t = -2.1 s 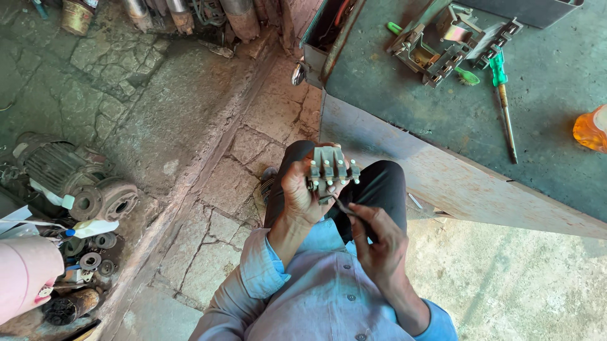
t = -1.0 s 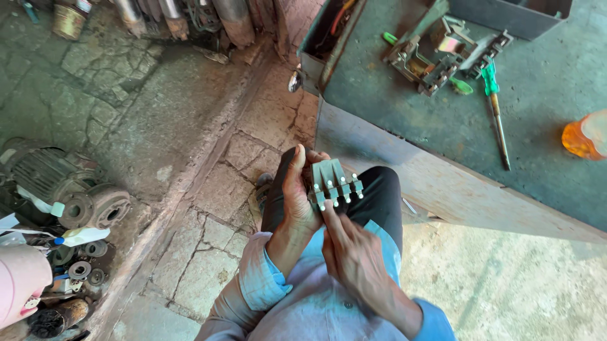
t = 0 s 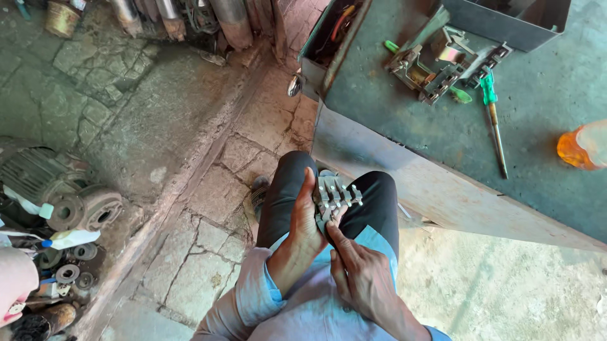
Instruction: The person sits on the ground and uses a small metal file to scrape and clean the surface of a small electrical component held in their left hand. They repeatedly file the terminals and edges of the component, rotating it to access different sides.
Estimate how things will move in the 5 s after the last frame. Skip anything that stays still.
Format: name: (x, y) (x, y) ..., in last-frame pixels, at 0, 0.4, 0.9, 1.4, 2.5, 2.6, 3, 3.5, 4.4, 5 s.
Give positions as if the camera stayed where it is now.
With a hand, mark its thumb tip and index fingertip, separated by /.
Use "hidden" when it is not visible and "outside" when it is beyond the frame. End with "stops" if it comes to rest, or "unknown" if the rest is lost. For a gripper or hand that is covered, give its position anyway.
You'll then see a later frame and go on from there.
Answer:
grey contact block with metal terminals: (334, 194) (337, 192) (348, 194) (351, 195) (355, 199) (355, 197) (354, 193) (335, 183) (336, 186) (343, 191)
flat dark abrasive strip (file): hidden hidden hidden hidden hidden hidden hidden (379, 209) (380, 221) (381, 221)
left hand: (304, 167)/(328, 175) (301, 168)/(328, 181) (314, 165)/(338, 187) (320, 169)/(349, 188) (322, 166)/(343, 180) (321, 165)/(342, 181) (320, 166)/(341, 182) (301, 159)/(329, 169) (301, 162)/(330, 172) (305, 159)/(328, 171)
right hand: (332, 241)/(329, 209) (330, 240)/(329, 210) (342, 246)/(344, 210) (342, 249)/(348, 217) (344, 245)/(347, 212) (342, 244)/(348, 209) (341, 241)/(342, 212) (404, 217)/(397, 250) (376, 226)/(378, 227) (379, 231)/(381, 221)

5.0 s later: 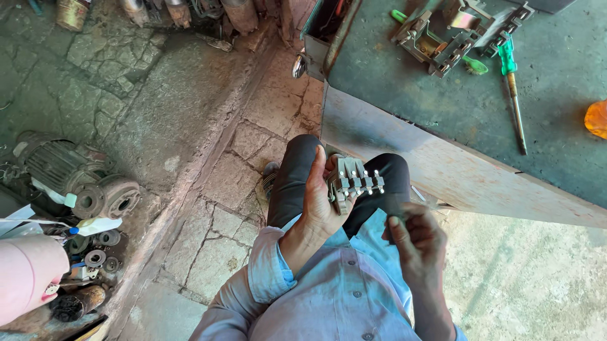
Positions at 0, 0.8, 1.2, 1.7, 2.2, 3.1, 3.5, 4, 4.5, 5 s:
grey contact block with metal terminals: (355, 180) (353, 185) (374, 212) (353, 183) (354, 181) (353, 185) (361, 182) (358, 185) (374, 196) (419, 236)
flat dark abrasive strip (file): (395, 210) (380, 215) hidden hidden hidden hidden hidden hidden hidden hidden
left hand: (315, 149)/(339, 160) (313, 150)/(338, 161) (329, 156)/(365, 185) (310, 156)/(335, 169) (315, 153)/(340, 169) (314, 151)/(341, 167) (316, 154)/(343, 166) (318, 149)/(343, 161) (333, 161)/(355, 178) (398, 177)/(413, 205)
right hand: (393, 220)/(395, 210) (382, 225)/(383, 208) (406, 242)/(409, 233) (355, 241)/(343, 203) (354, 233)/(351, 197) (356, 242)/(352, 196) (354, 242)/(349, 201) (356, 244)/(348, 199) (358, 251)/(357, 215) (385, 276)/(397, 243)

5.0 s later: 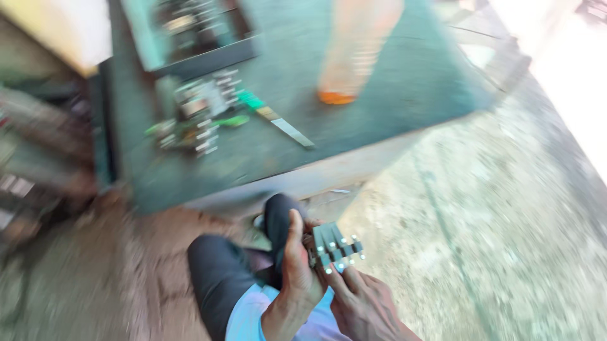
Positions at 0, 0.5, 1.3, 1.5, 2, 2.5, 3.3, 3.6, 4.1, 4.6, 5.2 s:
grey contact block with metal terminals: (334, 248) (347, 254) (289, 247) (275, 251) (279, 253) (280, 252) (285, 251) (287, 252) (292, 250) (281, 256) (258, 254)
left hand: (289, 216)/(315, 228) (322, 211)/(346, 237) (256, 223)/(284, 238) (239, 227)/(270, 239) (241, 228)/(273, 242) (241, 230)/(275, 243) (239, 234)/(266, 238) (242, 233)/(267, 237) (249, 234)/(273, 241) (245, 229)/(275, 238) (224, 236)/(256, 235)
right hand: (338, 297)/(326, 265) (341, 294)/(335, 265) (303, 290)/(297, 263) (296, 299)/(282, 267) (295, 302)/(280, 269) (296, 300)/(283, 267) (303, 289)/(282, 263) (306, 285)/(284, 263) (309, 293)/(290, 268) (306, 299)/(289, 274) (289, 290)/(288, 289)

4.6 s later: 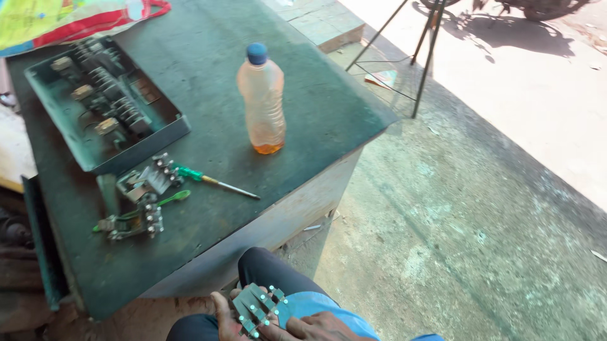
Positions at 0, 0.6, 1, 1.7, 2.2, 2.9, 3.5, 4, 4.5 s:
grey contact block with metal terminals: (257, 306) (240, 313) (255, 311) (254, 315) (253, 310) (249, 319) (234, 310) (220, 303) (214, 305)
left hand: (212, 296)/(245, 292) (199, 311)/(231, 295) (210, 315)/(234, 311) (203, 302)/(239, 294) (214, 285)/(244, 286) (217, 285)/(241, 289) (186, 311)/(215, 310) (168, 314)/(194, 305) (164, 315)/(188, 307)
right hand: (285, 339)/(261, 322) (276, 336)/(276, 336) (276, 332)/(260, 329) outside/(275, 331) unknown

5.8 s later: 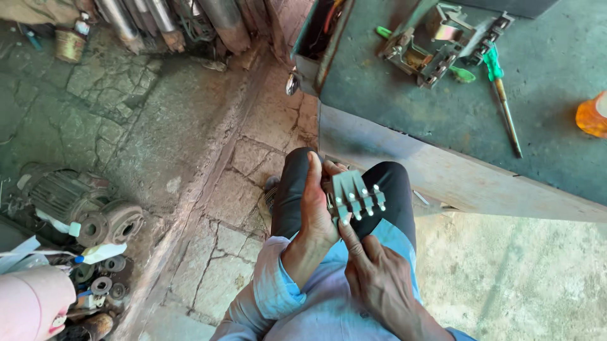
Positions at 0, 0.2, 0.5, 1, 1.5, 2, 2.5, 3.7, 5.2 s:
right hand: (349, 251)/(345, 209) (347, 249)/(346, 213) (349, 252)/(346, 214) (350, 252)/(345, 215) (353, 257)/(349, 216) (348, 261)/(347, 222) (351, 259)/(349, 216) (373, 272)/(358, 231) (342, 241)/(339, 214)

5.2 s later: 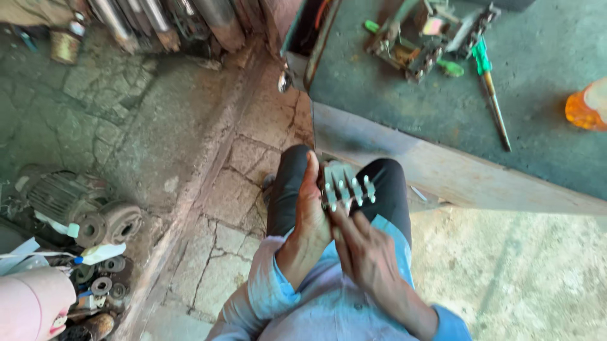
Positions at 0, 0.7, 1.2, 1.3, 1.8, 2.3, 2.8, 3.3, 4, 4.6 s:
grey contact block with metal terminals: (345, 186) (348, 191) (349, 189) (347, 192) (350, 193) (345, 193) (343, 191) (334, 186) (345, 190) (330, 188)
flat dark abrasive strip (file): hidden hidden hidden hidden hidden hidden (384, 230) (387, 216) hidden hidden
left hand: (307, 157)/(329, 170) (305, 157)/(326, 171) (307, 159)/(328, 174) (304, 157)/(325, 170) (305, 163)/(328, 176) (302, 156)/(324, 170) (301, 158)/(321, 172) (293, 156)/(312, 170) (295, 163)/(318, 176) (283, 169)/(306, 178)
right hand: (340, 236)/(338, 210) (367, 245)/(361, 216) (338, 244)/(337, 212) (337, 247)/(336, 209) (342, 252)/(334, 211) (345, 257)/(336, 208) (385, 258)/(367, 218) (408, 227)/(376, 209) (344, 254)/(334, 214) (335, 254)/(322, 211)

